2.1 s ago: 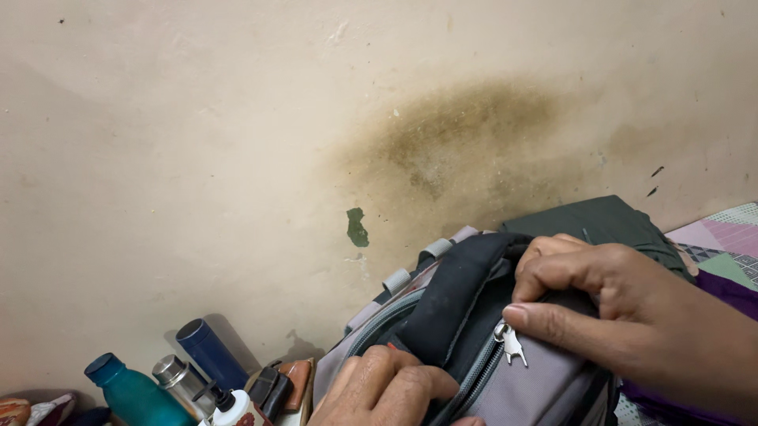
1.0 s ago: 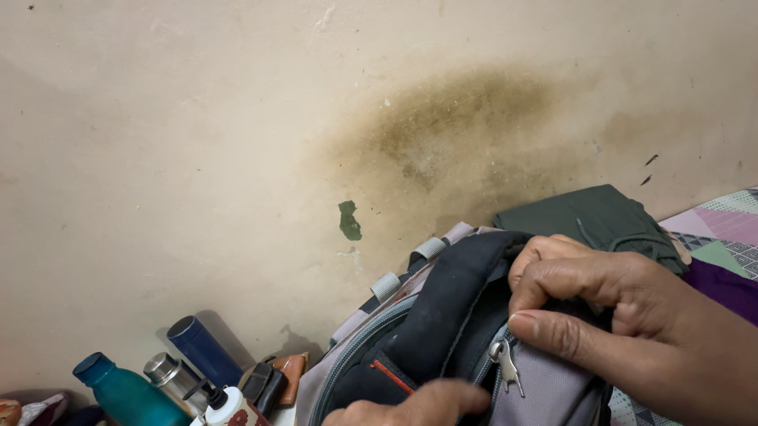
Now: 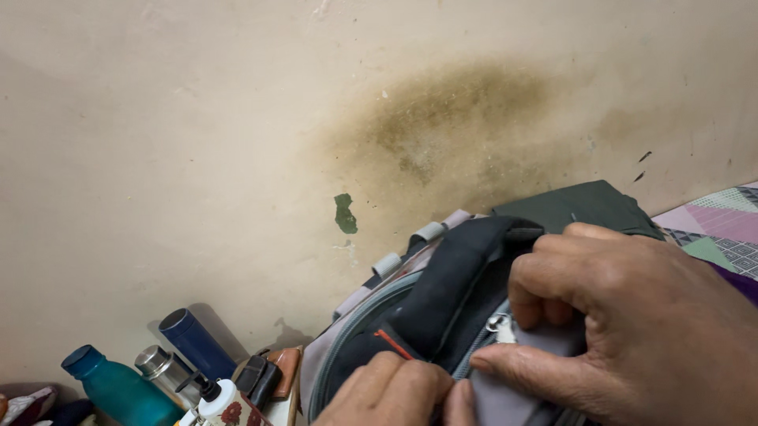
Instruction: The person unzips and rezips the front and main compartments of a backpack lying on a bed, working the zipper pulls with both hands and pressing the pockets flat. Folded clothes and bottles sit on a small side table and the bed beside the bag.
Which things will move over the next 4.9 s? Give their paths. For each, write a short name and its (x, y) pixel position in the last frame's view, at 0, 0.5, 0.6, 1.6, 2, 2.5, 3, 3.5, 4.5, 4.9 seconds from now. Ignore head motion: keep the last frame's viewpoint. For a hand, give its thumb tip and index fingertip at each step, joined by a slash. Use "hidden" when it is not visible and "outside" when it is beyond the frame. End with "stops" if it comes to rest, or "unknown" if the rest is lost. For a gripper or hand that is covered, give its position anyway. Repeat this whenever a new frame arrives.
left hand: (460, 386)/(438, 391) (474, 394)/(454, 394) (474, 394)/(449, 395) (446, 381)/(426, 390) (458, 388)/(433, 397) (456, 383)/(434, 395) (449, 385)/(425, 394) (444, 384)/(424, 399) (477, 343)/(454, 299) (474, 344)/(449, 327)
right hand: (500, 359)/(550, 328) (542, 341)/(547, 305) (536, 344)/(540, 310) (514, 334)/(510, 336) (544, 337)/(537, 339) (520, 329)/(515, 334) (472, 335)/(486, 317) (495, 330)/(504, 316) (483, 304)/(496, 282) (483, 314)/(492, 291)

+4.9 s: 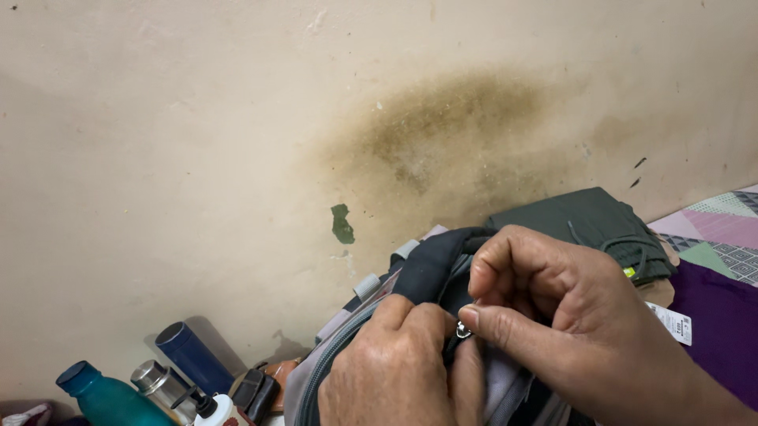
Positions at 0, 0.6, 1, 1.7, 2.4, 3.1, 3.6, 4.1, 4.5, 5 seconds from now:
grey and black Skybags backpack: (452, 355) (468, 354) (465, 357) (448, 356) (448, 354) (455, 360) (458, 365) (439, 370) stops
left hand: (468, 354)/(444, 337) (486, 351)/(459, 339) (482, 345)/(461, 320) (453, 353)/(431, 330) (452, 331)/(433, 324) (457, 325)/(436, 314) (455, 325)/(438, 320) (438, 338)/(421, 336) (438, 354)/(420, 348) (438, 357)/(420, 352)
right hand: (476, 325)/(485, 301) (495, 327)/(477, 311) (499, 320)/(491, 308) (475, 313)/(473, 300) (470, 307)/(469, 294) (477, 310)/(470, 287) (474, 316)/(465, 294) (451, 323)/(453, 310) (452, 320)/(457, 316) (460, 315)/(465, 314)

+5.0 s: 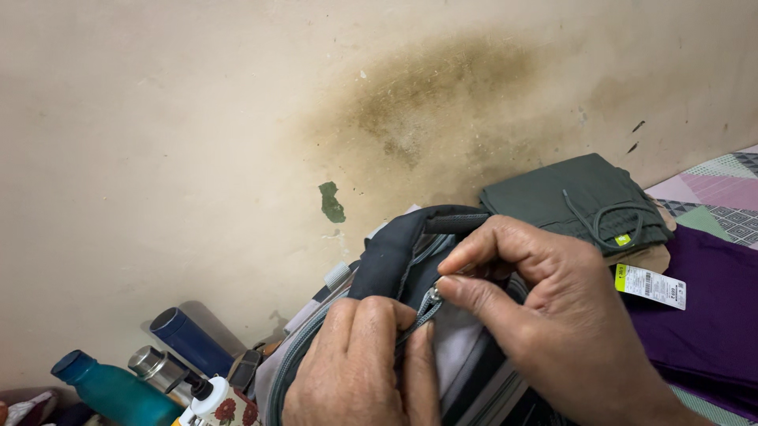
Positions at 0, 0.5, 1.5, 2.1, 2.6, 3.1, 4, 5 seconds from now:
grey and black Skybags backpack: (426, 343) (422, 339) (418, 343) (418, 344) (412, 346) (428, 324) (424, 336) (421, 340)
left hand: (425, 331)/(407, 328) (400, 347)/(381, 340) (432, 318)/(413, 307) (430, 310)/(414, 303) (427, 308)/(405, 295) (429, 335)/(413, 328) (448, 295)/(422, 289) (471, 293)/(449, 285)
right hand: (447, 289)/(452, 288) (465, 266)/(472, 263) (450, 274)/(457, 271) (446, 275)/(458, 275) (442, 275)/(447, 273) (473, 274)/(478, 265) (462, 264)/(465, 265) (495, 255)/(498, 253)

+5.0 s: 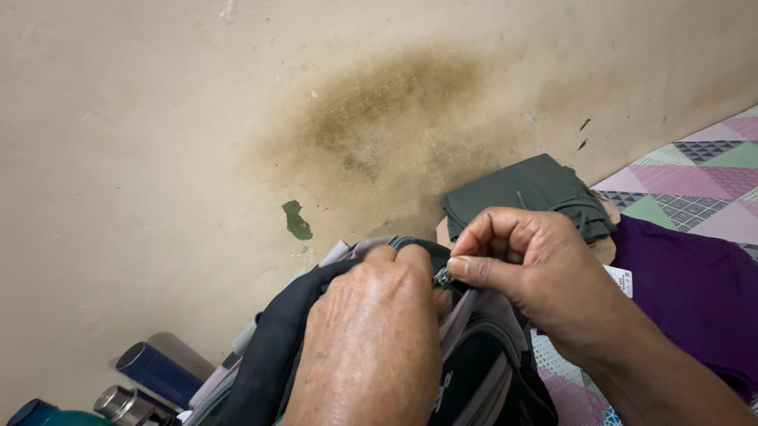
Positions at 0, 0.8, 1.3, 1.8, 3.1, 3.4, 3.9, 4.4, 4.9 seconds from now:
grey and black Skybags backpack: (385, 361) (393, 366) (391, 365) (391, 367) (385, 366) (377, 366) (387, 360) (426, 333) (477, 358)
left hand: (434, 308)/(412, 301) (403, 319)/(370, 296) (398, 296)/(381, 290) (401, 294)/(377, 288) (388, 302)/(373, 300) (315, 335)/(296, 329) (375, 310)/(336, 304) (406, 288)/(397, 292) (417, 298)/(400, 305)
right hand: (455, 267)/(458, 264) (428, 274)/(439, 300) (429, 274)/(438, 289) (425, 277)/(421, 278) (450, 250)/(454, 256) (429, 265)/(430, 267) (399, 272)/(400, 275) (441, 255)/(443, 260) (513, 266)/(518, 270)

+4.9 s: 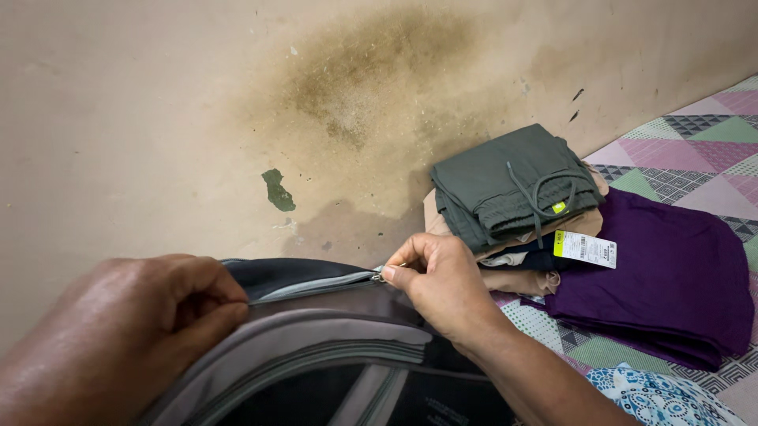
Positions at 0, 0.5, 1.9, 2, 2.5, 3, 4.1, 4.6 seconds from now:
grey and black Skybags backpack: (314, 379) (332, 378) (270, 392) (267, 392) (278, 397) (293, 397) (312, 342) (321, 336)
left hand: (237, 319)/(225, 325) (235, 320)/(227, 327) (263, 291)/(262, 291) (258, 278)/(266, 268) (211, 425)/(149, 277) (184, 375)/(191, 324) (214, 281)/(201, 262) (268, 307)/(220, 244)
right hand: (387, 274)/(392, 277) (412, 283)/(418, 286) (380, 262)/(377, 229) (326, 345)/(314, 222) (251, 394)/(244, 251) (310, 311)/(316, 275) (314, 224)/(310, 194) (310, 240)/(313, 209)

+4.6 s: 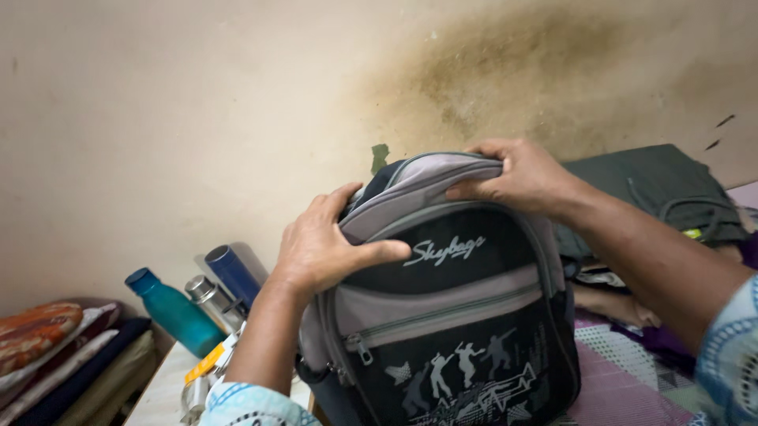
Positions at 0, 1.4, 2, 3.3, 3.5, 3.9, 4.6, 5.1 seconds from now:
left hand: (401, 256)/(356, 184) (412, 244)/(367, 205) (414, 242)/(366, 207) (407, 240)/(357, 207) (405, 242)/(355, 210) (403, 245)/(356, 212) (395, 233)/(325, 196) (355, 215)/(339, 210)
right hand: (451, 197)/(453, 167) (385, 354)/(407, 340) (374, 356)/(377, 335) (375, 347)/(381, 339) (413, 334)/(420, 330) (507, 313)/(510, 306) (522, 297)/(529, 298) (517, 298)/(528, 302)

